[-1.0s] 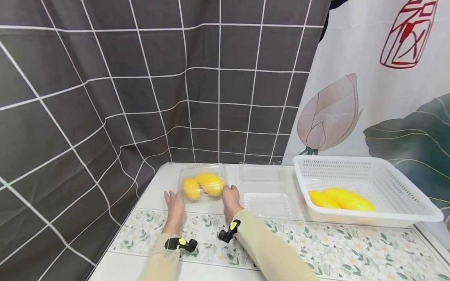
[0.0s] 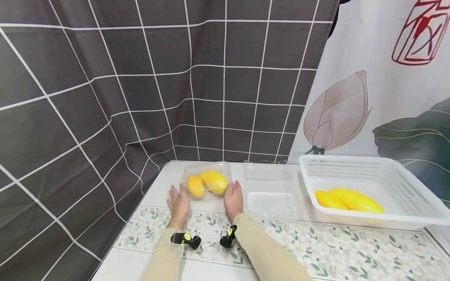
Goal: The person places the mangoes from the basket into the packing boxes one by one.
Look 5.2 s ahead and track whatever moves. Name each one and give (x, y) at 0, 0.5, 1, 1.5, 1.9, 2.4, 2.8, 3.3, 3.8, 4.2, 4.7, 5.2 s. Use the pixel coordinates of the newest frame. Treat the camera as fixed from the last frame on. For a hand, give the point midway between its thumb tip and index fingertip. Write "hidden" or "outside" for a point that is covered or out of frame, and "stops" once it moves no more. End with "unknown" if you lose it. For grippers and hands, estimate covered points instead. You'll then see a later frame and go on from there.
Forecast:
clear plastic box packed with two mangoes: (207, 182) (207, 182) (207, 182) (203, 182) (199, 180) stops
clear plastic clamshell box: (270, 193) (270, 193) (270, 193) (270, 193) (270, 193) (270, 193) (270, 193) (270, 193) (267, 194) (266, 194) (262, 194) (255, 193)
left hand: (181, 186) (182, 187) (180, 185) (180, 183) (175, 182) (164, 183) (197, 176) (228, 180) (241, 186) (248, 189) (243, 190) (236, 190)
right hand: (234, 185) (235, 184) (236, 182) (229, 184) (222, 184) (222, 185) (244, 171) (285, 176) (295, 187) (293, 190) (285, 193) (278, 193)

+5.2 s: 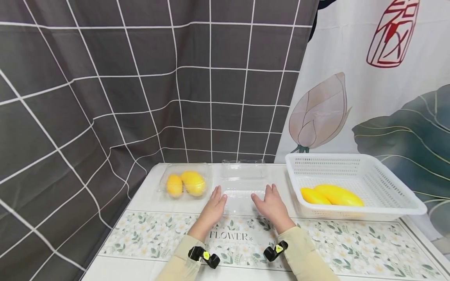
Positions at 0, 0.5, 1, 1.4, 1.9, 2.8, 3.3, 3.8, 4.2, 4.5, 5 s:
small yellow mango: (315, 197) (315, 197) (315, 197) (315, 197) (312, 195) (314, 188) (298, 165) (265, 166) (243, 183) (236, 193) (234, 201)
right hand: (266, 192) (272, 176) (306, 163) (314, 184) (313, 194) (314, 187) (299, 160) (267, 162) (245, 181) (238, 191) (235, 201)

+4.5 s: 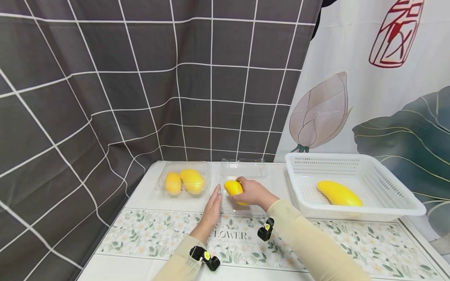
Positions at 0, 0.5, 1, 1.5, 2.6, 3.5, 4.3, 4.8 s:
small yellow mango: (236, 192) (234, 200) (232, 199) (235, 202) stops
right hand: (237, 190) (234, 200) (232, 199) (238, 184) (307, 157) (331, 179) (339, 192) (340, 192)

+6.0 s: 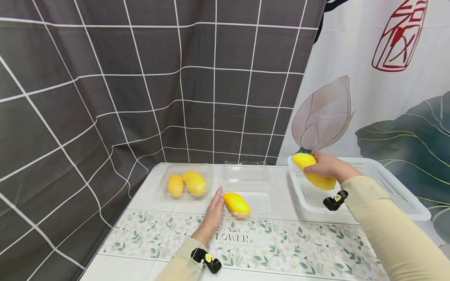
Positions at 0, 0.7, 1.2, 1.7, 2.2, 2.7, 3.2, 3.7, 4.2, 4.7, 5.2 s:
large yellow mango: (314, 171) (280, 171) (264, 180) (258, 188) (254, 193) (253, 196) (254, 199) stops
right hand: (311, 165) (278, 166) (262, 175) (256, 182) (252, 188) (252, 192) (252, 194) (252, 194) (259, 178) (271, 169) (274, 171)

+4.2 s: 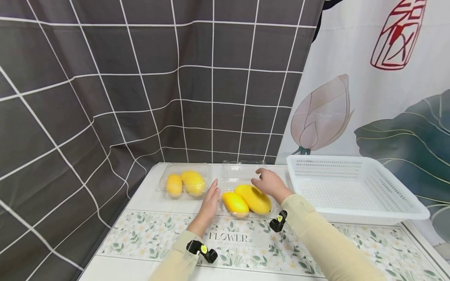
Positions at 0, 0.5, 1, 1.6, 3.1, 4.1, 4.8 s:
left hand: (220, 184) (223, 176) (223, 173) (223, 172) (224, 171) (221, 162) (222, 160)
right hand: (258, 177) (270, 169) (273, 170) (272, 171) (276, 169) (277, 157) (277, 159)

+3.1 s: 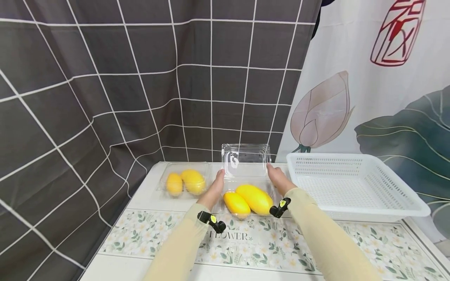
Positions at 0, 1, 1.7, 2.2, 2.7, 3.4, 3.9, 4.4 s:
clear plastic clamshell box: (247, 187) (247, 185) (247, 186) (248, 188) (248, 192) (248, 196) stops
left hand: (224, 170) (221, 160) (222, 159) (222, 161) (223, 166) (230, 180) (230, 187) (228, 192)
right hand: (276, 167) (277, 155) (277, 157) (277, 161) (275, 170) (273, 188) (272, 194) (272, 199)

